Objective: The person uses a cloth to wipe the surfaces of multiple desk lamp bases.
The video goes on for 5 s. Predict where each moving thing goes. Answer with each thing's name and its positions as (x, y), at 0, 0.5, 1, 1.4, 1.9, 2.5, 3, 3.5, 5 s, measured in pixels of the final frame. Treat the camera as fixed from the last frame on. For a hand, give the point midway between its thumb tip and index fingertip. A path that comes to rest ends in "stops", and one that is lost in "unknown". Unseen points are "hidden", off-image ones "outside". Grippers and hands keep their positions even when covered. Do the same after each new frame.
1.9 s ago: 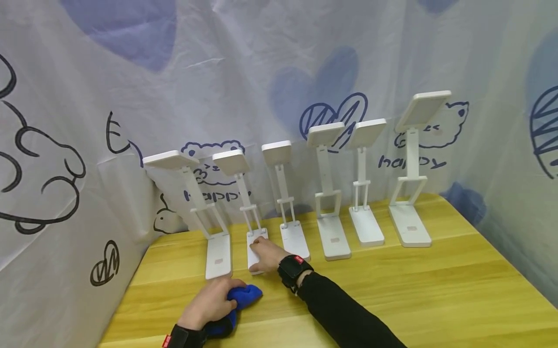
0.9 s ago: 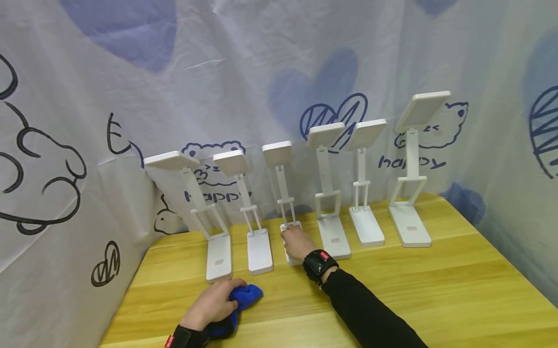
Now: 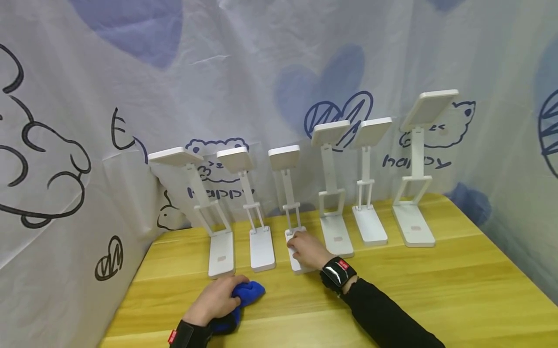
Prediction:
blue and black cloth: (243, 295) (243, 295) (243, 295) (243, 295) (244, 295) (250, 294) (265, 283) (282, 271) (304, 268)
narrow white folding desk lamp: (291, 206) (291, 213) (294, 224) (294, 223) (294, 223) (296, 227) stops
right hand: (288, 246) (288, 255) (292, 268) (298, 245) (297, 230) (298, 238) stops

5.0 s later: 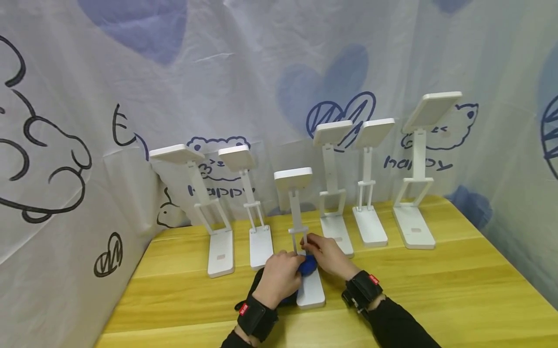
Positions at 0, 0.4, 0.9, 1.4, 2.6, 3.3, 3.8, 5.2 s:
blue and black cloth: (303, 268) (308, 272) (309, 286) (300, 297) (298, 267) (308, 271) (310, 283) (294, 274)
left hand: (298, 261) (305, 264) (307, 278) (295, 285) (293, 258) (304, 264) (307, 274) (287, 266)

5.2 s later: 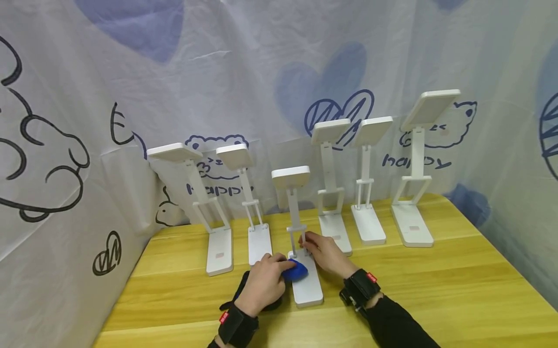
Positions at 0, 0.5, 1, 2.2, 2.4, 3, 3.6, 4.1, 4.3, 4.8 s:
blue and black cloth: (292, 273) (297, 266) (299, 266) (306, 282) (300, 290) (288, 285) (292, 270) (299, 268) (302, 271) (307, 280)
left hand: (286, 264) (292, 256) (294, 255) (302, 272) (297, 278) (285, 275) (288, 259) (295, 259) (298, 261) (303, 270)

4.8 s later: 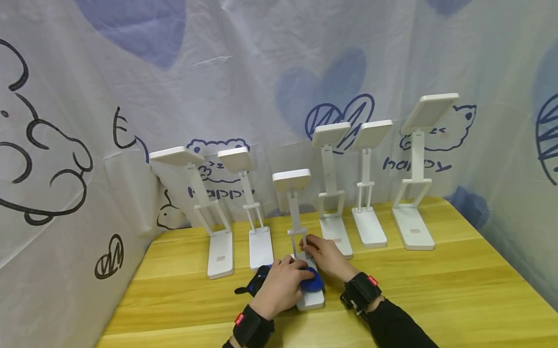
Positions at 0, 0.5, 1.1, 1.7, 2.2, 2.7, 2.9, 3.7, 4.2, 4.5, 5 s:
blue and black cloth: (308, 283) (300, 293) (294, 297) (278, 296) (273, 286) stops
narrow white folding desk lamp: (296, 231) (297, 231) (297, 232) (297, 232) (297, 231) (297, 231) (298, 231) (296, 228) (295, 224) (294, 220) (292, 214)
left hand: (304, 273) (298, 281) (291, 284) (277, 285) (273, 276) (272, 282) stops
right hand: (300, 242) (300, 243) (300, 242) (299, 242) (305, 244) (295, 275) (296, 283) (296, 283) (294, 277) (293, 272) (290, 264)

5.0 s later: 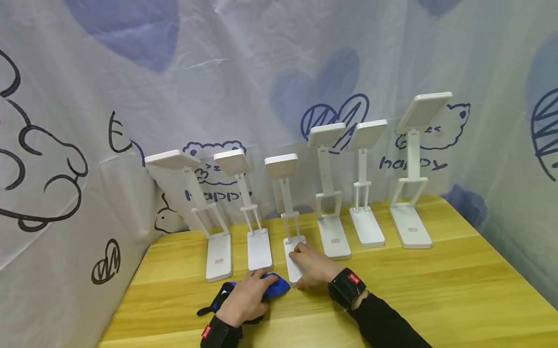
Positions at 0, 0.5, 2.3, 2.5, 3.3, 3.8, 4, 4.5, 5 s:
narrow white folding desk lamp: (289, 215) (289, 208) (287, 201) stops
wide white folding desk lamp: (328, 194) (328, 194) (328, 194) (329, 193) (328, 196) (328, 203) (329, 206) (330, 213) (329, 216)
right hand: (289, 265) (287, 256) (329, 210) (333, 205) (332, 201) (333, 207) (333, 210) (334, 220) (333, 228)

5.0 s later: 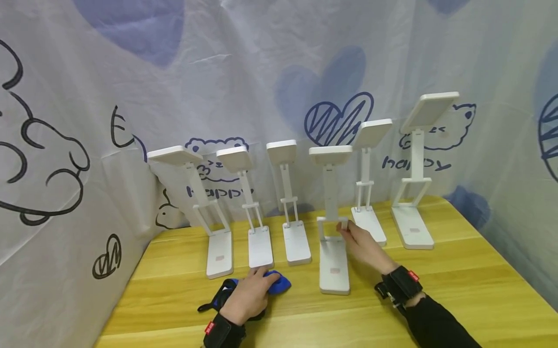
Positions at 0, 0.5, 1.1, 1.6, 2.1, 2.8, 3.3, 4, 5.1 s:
blue and black cloth: (274, 286) (287, 279) (306, 261) (322, 258) (333, 254) (339, 252) (341, 266) (333, 275) (341, 252)
left hand: (273, 278) (287, 268) (304, 251) (316, 248) (326, 247) (331, 248) (334, 260) (326, 267) (332, 250)

